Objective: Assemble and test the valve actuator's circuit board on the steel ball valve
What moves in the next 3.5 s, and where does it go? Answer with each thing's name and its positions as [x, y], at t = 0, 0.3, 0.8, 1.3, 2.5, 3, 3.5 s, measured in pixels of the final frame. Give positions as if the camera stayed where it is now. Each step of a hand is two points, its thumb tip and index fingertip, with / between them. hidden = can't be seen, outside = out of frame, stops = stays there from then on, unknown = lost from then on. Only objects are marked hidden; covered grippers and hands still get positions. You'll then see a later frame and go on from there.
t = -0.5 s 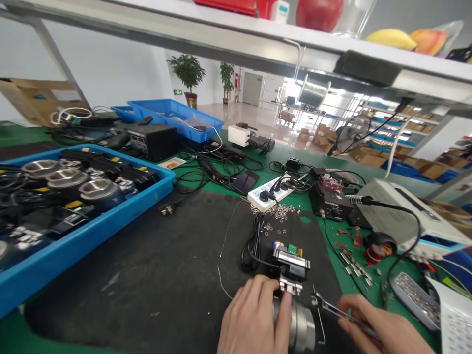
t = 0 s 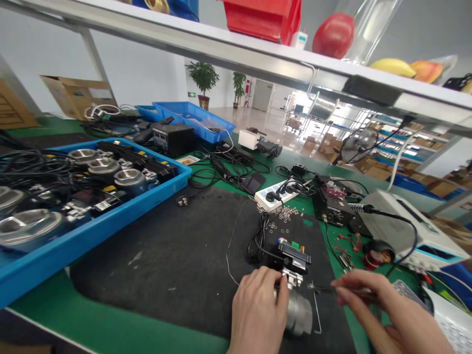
steel ball valve with actuator: [295, 300] [295, 304] [296, 306] [296, 303] [303, 313] [302, 324] [299, 300]
left hand: [279, 281]/[284, 287] [293, 309]/[289, 285] [297, 326]/[289, 289] [300, 338]/[286, 283] [306, 346]/[294, 291] [302, 334]/[298, 296] [289, 303]/[295, 293]

